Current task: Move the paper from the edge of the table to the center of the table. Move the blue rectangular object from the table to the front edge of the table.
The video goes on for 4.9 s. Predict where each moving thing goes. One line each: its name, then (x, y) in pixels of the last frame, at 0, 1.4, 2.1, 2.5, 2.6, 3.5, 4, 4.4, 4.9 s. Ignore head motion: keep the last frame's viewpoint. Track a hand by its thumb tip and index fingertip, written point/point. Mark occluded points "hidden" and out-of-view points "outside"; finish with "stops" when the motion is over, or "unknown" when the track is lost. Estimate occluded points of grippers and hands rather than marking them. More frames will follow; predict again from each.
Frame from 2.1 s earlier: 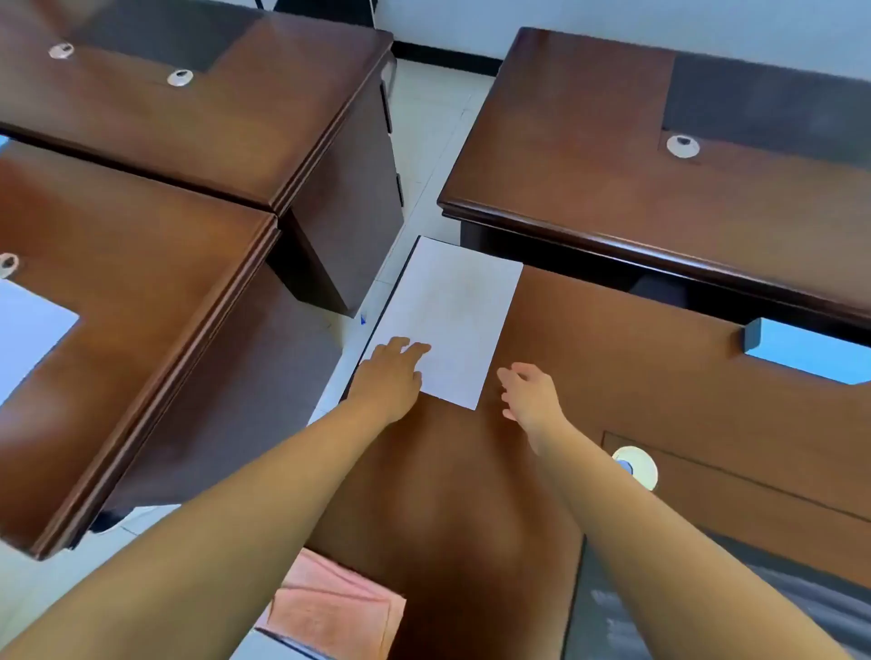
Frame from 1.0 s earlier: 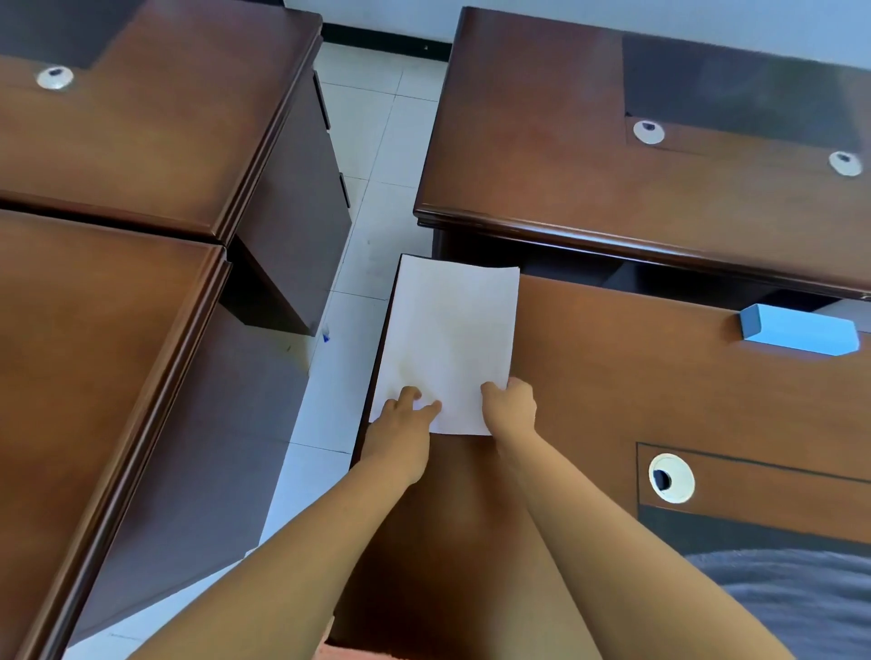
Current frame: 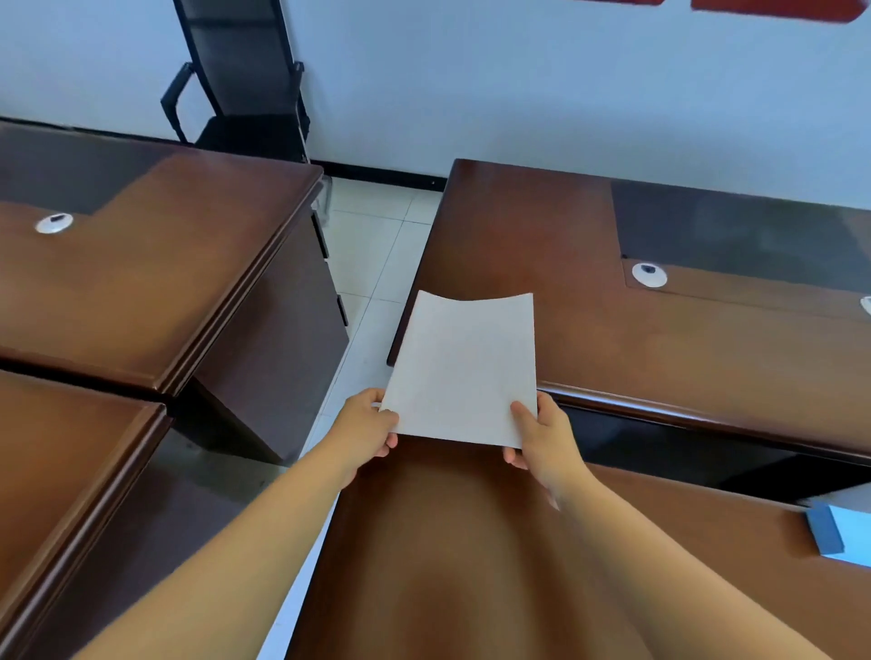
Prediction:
white sheets of paper: (467, 367) (467, 323) stops
blue rectangular block: (844, 535) (844, 535) (844, 535) (844, 535) (844, 535) (844, 535) (869, 539) (847, 450) (812, 408)
left hand: (386, 421)/(397, 406) (440, 479)/(440, 437) outside outside outside outside (800, 531)/(767, 480) (790, 524)/(749, 495) (783, 523)/(745, 498)
right hand: (518, 404)/(508, 396) (646, 559)/(657, 520) outside outside outside outside outside outside (852, 430)/(834, 386)

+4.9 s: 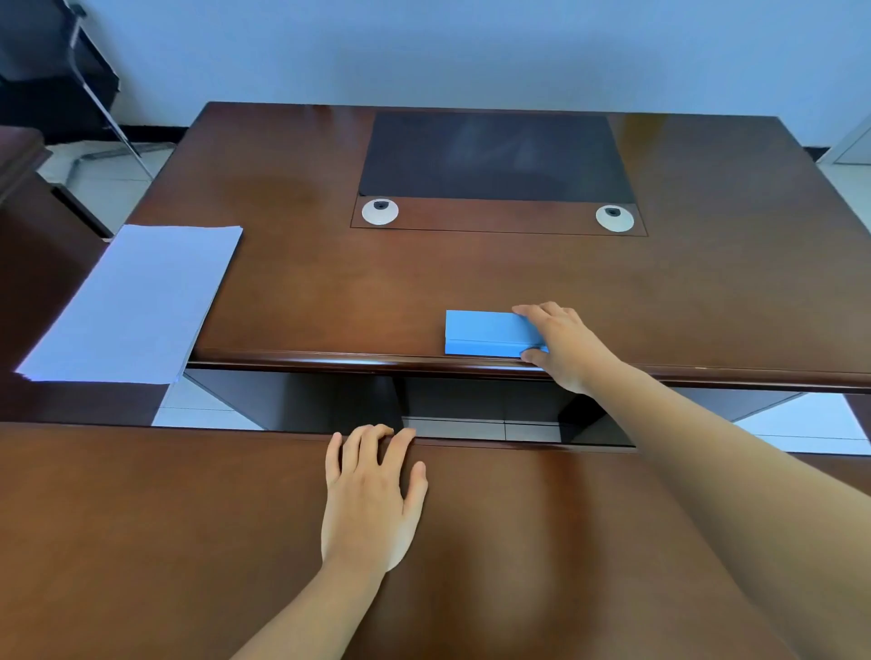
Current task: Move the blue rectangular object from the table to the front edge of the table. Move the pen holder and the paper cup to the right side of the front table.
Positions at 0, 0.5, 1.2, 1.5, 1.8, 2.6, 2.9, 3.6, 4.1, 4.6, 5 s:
left hand: (413, 463)/(406, 440) (417, 466)/(413, 432) outside outside unknown
right hand: (527, 351)/(517, 307) (538, 414)/(539, 344) outside unknown

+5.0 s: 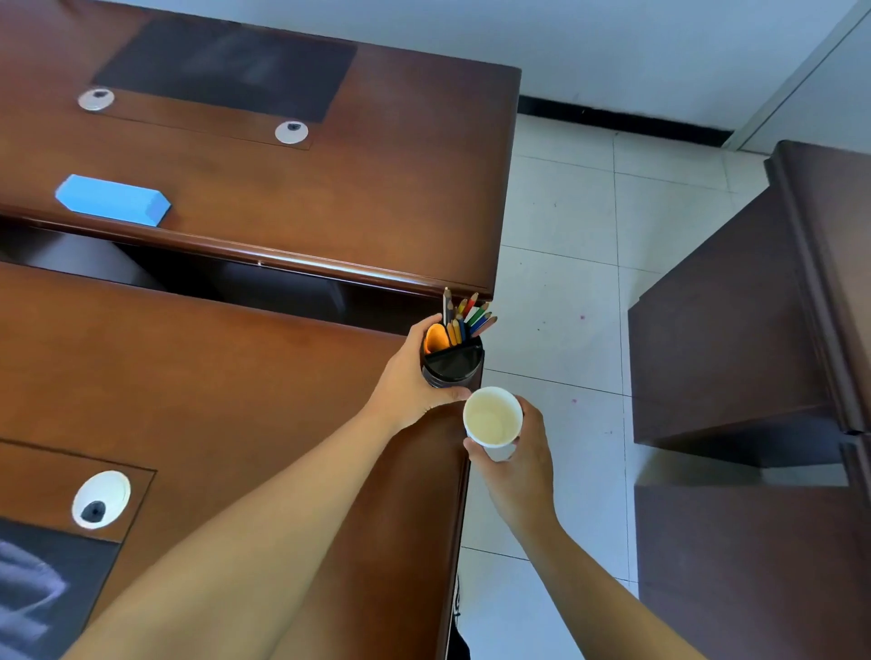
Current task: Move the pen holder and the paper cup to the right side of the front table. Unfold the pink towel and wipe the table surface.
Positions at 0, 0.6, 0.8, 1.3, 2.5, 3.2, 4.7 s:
black pen holder with pencils: (452, 358) (415, 265) (412, 236) (415, 239) (392, 266) (392, 266) hidden
white paper cup: (493, 420) (490, 291) (486, 249) (474, 242) (454, 279) (454, 279) hidden
left hand: (470, 393)/(446, 324) (440, 288)/(407, 238) (434, 260)/(403, 215) (424, 272)/(391, 215) outside/(164, 627) unknown
right hand: (460, 447)/(506, 398) (465, 315)/(500, 274) (463, 271)/(499, 233) (462, 275)/(492, 238) outside/(426, 621) outside outside

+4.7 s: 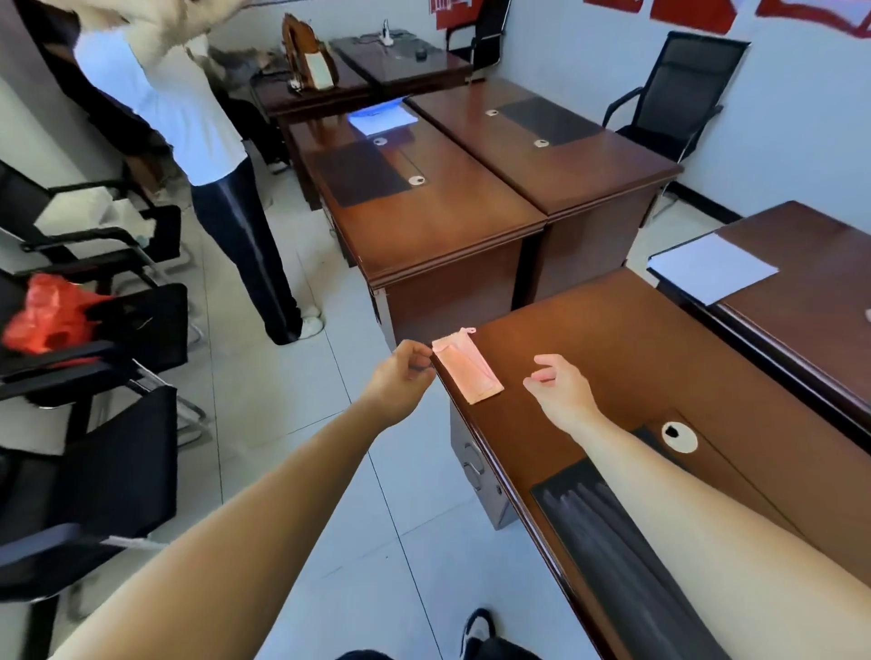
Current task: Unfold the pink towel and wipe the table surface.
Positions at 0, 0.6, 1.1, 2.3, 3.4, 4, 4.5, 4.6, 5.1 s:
pink towel: (468, 366) (468, 366) (465, 363) (467, 370) (494, 334) (493, 351) (493, 356) (487, 359) (470, 372)
left hand: (430, 366)/(427, 355) (447, 312)/(451, 307) (453, 331)/(459, 322) (455, 355)/(481, 341) (488, 303)/(488, 303) (458, 343)/(462, 341) (458, 327)/(468, 329) (457, 324)/(467, 328) (454, 322)/(462, 329)
right hand: (524, 378)/(534, 357) (511, 352)/(524, 347) (481, 381)/(503, 381) (482, 385)/(483, 382) (523, 351)/(517, 346) (480, 381)/(483, 389) (484, 335)/(513, 333) (478, 339)/(507, 335) (453, 349)/(479, 343)

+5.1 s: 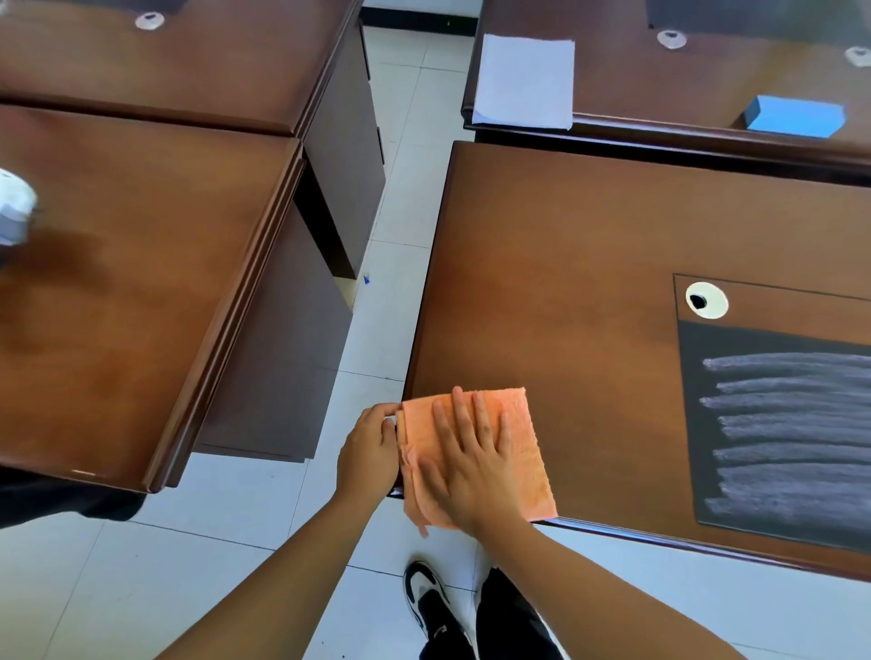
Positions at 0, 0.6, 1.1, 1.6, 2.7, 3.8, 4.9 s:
pink towel: (475, 456) (487, 394) (500, 282) (504, 195) (522, 301) (555, 367) (586, 182)
left hand: (381, 417)/(398, 412) (399, 375)/(408, 378) (424, 288)/(426, 299) (434, 255)/(428, 275) (437, 274)/(425, 275) (466, 316)/(460, 292) (518, 244)/(501, 223)
right hand: (426, 457)/(441, 407) (443, 406)/(436, 358) (464, 291)/(453, 255) (471, 198)/(463, 171) (485, 297)/(494, 259) (517, 360)/(527, 319) (553, 174)/(558, 148)

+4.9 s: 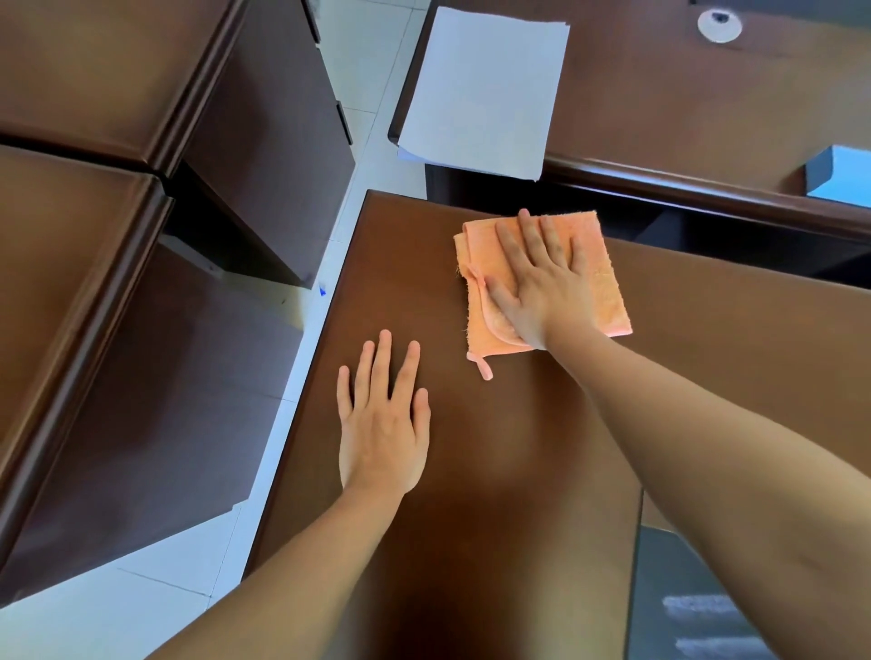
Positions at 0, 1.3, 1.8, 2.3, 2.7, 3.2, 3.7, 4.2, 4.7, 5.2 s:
pink towel: (542, 283) outside outside (591, 509) (619, 372) (630, 313) (626, 460) outside outside outside
left hand: (421, 386)/(408, 341) (384, 647)/(384, 585) (422, 584)/(421, 529) (481, 476)/(479, 429) (506, 443)/(493, 395) (499, 441)/(492, 395) (497, 445)/(496, 401) (470, 642)/(477, 588) outside/(506, 634) (542, 602)/(540, 548)
right hand: (492, 270)/(508, 222) outside/(474, 607) outside/(497, 595) (538, 492)/(559, 426) (570, 360)/(585, 305) (583, 297)/(602, 247) (576, 444)/(602, 384) (556, 647)/(591, 574) outside (591, 639)/(616, 564)

